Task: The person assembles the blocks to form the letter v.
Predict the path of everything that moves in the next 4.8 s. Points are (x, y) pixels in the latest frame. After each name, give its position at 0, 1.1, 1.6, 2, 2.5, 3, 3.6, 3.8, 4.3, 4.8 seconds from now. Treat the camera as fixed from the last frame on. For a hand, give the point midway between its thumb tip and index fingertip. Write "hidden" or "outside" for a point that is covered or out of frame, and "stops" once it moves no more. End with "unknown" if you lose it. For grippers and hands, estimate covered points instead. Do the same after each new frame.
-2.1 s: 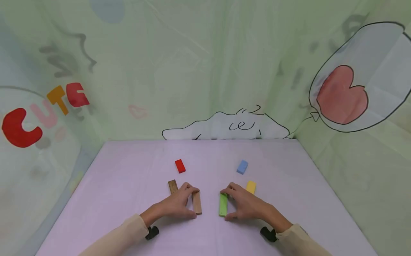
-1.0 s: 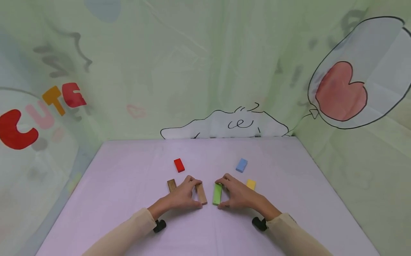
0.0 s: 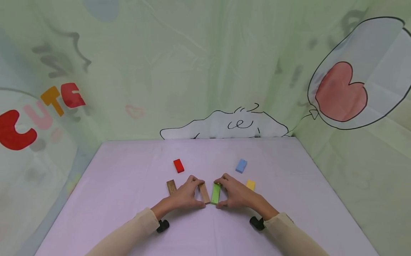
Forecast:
right hand: (225, 195) (226, 195) (226, 195) (228, 195) (228, 195) (230, 190) (248, 167) stops

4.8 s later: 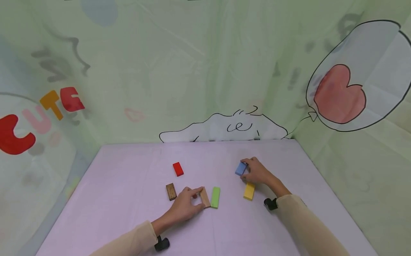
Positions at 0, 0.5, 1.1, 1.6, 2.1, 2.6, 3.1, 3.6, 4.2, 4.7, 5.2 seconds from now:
blue block: (241, 169) (241, 168) (238, 170) (233, 174) (225, 177) (221, 179) (219, 180) stops
right hand: (250, 169) (251, 169) (248, 172) (243, 175) (235, 178) (231, 180) (229, 181) stops

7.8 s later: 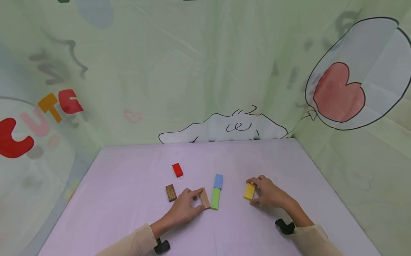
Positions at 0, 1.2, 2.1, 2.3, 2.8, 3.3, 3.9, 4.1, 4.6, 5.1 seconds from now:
yellow block: (249, 191) (250, 190) (239, 178) (237, 175) (230, 167) (226, 167) (222, 167) stops
right hand: (258, 194) (258, 192) (249, 179) (246, 177) (239, 168) (235, 168) (231, 168) stops

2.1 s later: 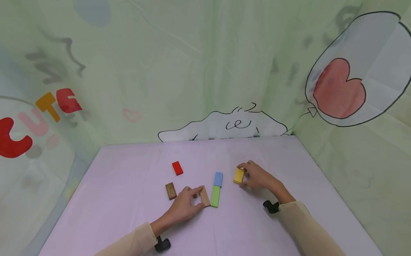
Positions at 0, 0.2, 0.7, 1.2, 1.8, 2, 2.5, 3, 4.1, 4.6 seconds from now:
yellow block: (239, 176) (237, 173) (230, 165) (226, 165) (222, 165) stops
right hand: (249, 177) (246, 174) (239, 165) (235, 165) (231, 166) stops

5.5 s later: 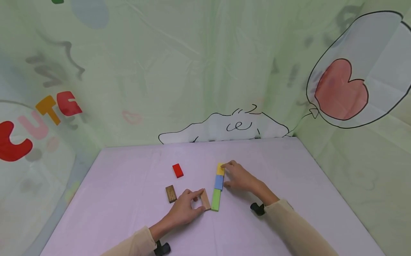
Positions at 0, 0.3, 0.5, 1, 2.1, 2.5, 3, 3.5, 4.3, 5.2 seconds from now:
left hand: (214, 199) (214, 198) (215, 198) (214, 199) (215, 199) (214, 199) (214, 199) (214, 198) (188, 187) (182, 194)
right hand: (232, 176) (231, 179) (229, 182) (227, 187) (227, 188) stops

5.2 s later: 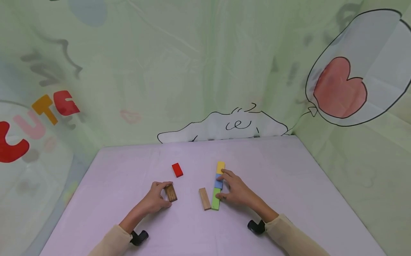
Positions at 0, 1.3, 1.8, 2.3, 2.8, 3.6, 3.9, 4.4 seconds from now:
dark brown wooden block: (171, 193) (175, 187) (184, 183) (191, 180) (195, 181) stops
left hand: (182, 193) (186, 188) (194, 183) (202, 181) (206, 182) stops

